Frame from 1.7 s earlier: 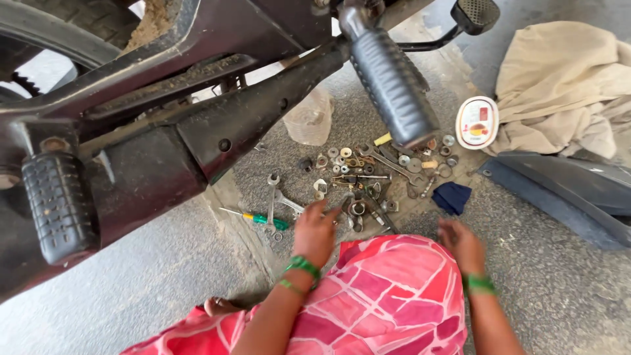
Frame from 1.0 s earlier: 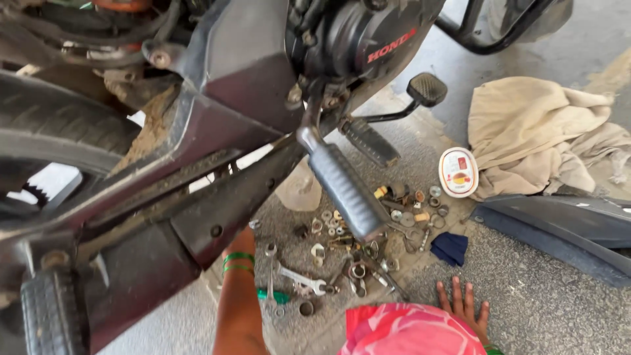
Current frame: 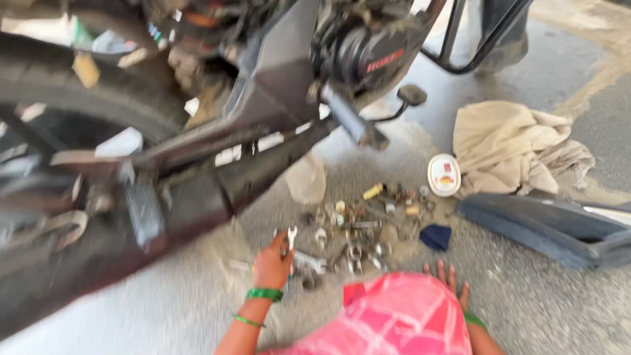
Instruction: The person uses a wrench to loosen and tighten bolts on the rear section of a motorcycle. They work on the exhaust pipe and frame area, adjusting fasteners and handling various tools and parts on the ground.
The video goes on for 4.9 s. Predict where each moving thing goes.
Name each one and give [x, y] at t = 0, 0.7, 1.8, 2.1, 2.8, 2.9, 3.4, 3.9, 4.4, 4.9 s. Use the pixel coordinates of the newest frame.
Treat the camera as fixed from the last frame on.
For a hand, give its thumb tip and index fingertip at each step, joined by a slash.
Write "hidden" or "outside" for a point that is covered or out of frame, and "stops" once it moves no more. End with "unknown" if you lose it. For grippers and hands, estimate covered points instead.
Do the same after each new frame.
small silver open-ended wrench: [291, 243] hidden [311, 105] [306, 100] [294, 107] [289, 125] [297, 133] [304, 110] [309, 104] [316, 102]
left hand: [289, 251]/[286, 233] outside/[251, 349] [326, 179]/[314, 163] [322, 178]/[314, 164] [319, 176]/[313, 163] [317, 173]/[309, 161] [326, 157]/[330, 158] [336, 145]/[346, 146] [335, 149]/[344, 148] [332, 151]/[342, 151]
right hand: [420, 302]/[429, 270] [462, 265]/[452, 258] [340, 117]/[335, 127] [335, 115]/[332, 125] [325, 125]/[319, 131] [326, 142]/[321, 148] [327, 136]/[328, 136] [331, 114]/[328, 121] [336, 107]/[334, 117] [341, 104]/[338, 115]

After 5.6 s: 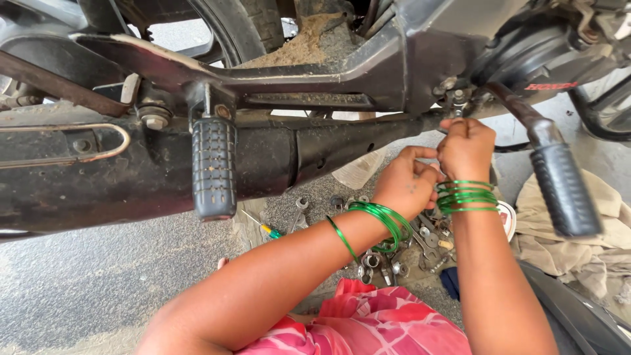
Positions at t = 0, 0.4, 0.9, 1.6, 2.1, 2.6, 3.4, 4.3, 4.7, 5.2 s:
small silver open-ended wrench: [458, 112] [468, 115] [453, 116] [460, 111] [459, 107] [453, 108] [426, 146] [443, 116] [445, 111] [443, 105]
left hand: [437, 169]/[438, 161] [429, 171]/[422, 155] [399, 168]/[392, 154] [391, 172]/[385, 156] [390, 170]/[384, 156] [396, 173]/[393, 158] [414, 178]/[404, 172] [406, 148]/[420, 172] [397, 160]/[406, 180] [415, 166]/[400, 157]
right hand: [460, 120]/[445, 127] [476, 115]/[461, 123] [453, 126]/[440, 133] [462, 119]/[455, 125] [463, 116]/[455, 124] [455, 116]/[449, 125] [431, 147]/[414, 148] [444, 121]/[428, 130] [447, 113]/[431, 129] [444, 110]/[424, 122]

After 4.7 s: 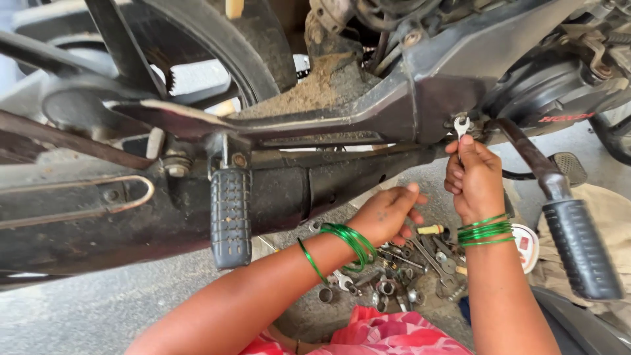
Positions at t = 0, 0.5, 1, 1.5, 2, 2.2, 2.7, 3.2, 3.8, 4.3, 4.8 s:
small silver open-ended wrench: [462, 134] [460, 128] [458, 133] [468, 140] [466, 135] [466, 135] [458, 132] [471, 144] [466, 148] [468, 147] [467, 142]
left hand: [416, 186]/[425, 203] [434, 190]/[418, 179] [413, 191]/[406, 183] [394, 206]/[392, 196] [392, 205]/[396, 200] [393, 203]/[398, 200] [390, 202]/[395, 197] [386, 213]/[392, 203] [394, 215]/[399, 207] [397, 220]/[401, 211] [403, 218]/[407, 210]
right hand: [465, 136]/[449, 151] [461, 132]/[442, 145] [460, 135]/[438, 146] [474, 144]/[452, 161] [468, 138]/[447, 155] [465, 137]/[443, 154] [462, 131]/[440, 143] [471, 150]/[477, 147] [463, 154]/[472, 148] [463, 152]/[470, 149] [469, 147]/[472, 146]

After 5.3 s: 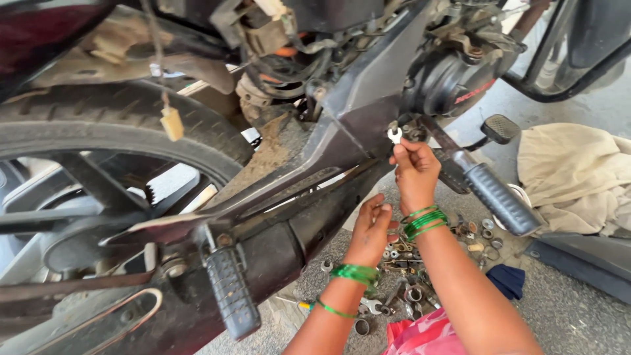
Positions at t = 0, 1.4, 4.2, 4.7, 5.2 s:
small silver open-ended wrench: [396, 141] [399, 135] [308, 236] [339, 210] [444, 252]
left hand: [388, 206]/[383, 197] [363, 225]/[362, 213] unknown
right hand: [398, 148]/[398, 145] [395, 138]/[397, 148] [316, 240]/[319, 237] [346, 210]/[345, 208] [454, 265]/[434, 247]

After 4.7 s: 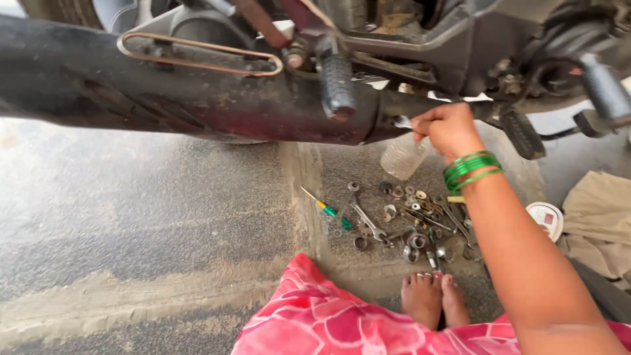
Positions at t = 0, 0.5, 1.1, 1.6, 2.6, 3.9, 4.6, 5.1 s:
small silver open-ended wrench: [408, 123] [479, 197] [560, 195] [502, 123] [607, 34] [587, 26] [587, 82] [586, 120]
right hand: [415, 125]/[414, 124] [482, 209]/[471, 190] [562, 204]/[560, 198] [557, 209]/[550, 201] [518, 236]/[512, 231] [515, 242]/[507, 236] [507, 243]/[501, 237] [598, 162]/[584, 152]

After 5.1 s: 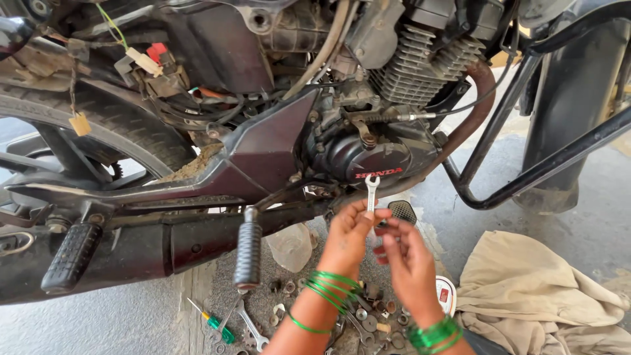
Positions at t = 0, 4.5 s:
left hand: [369, 209]/[374, 200] [230, 278]/[214, 287]

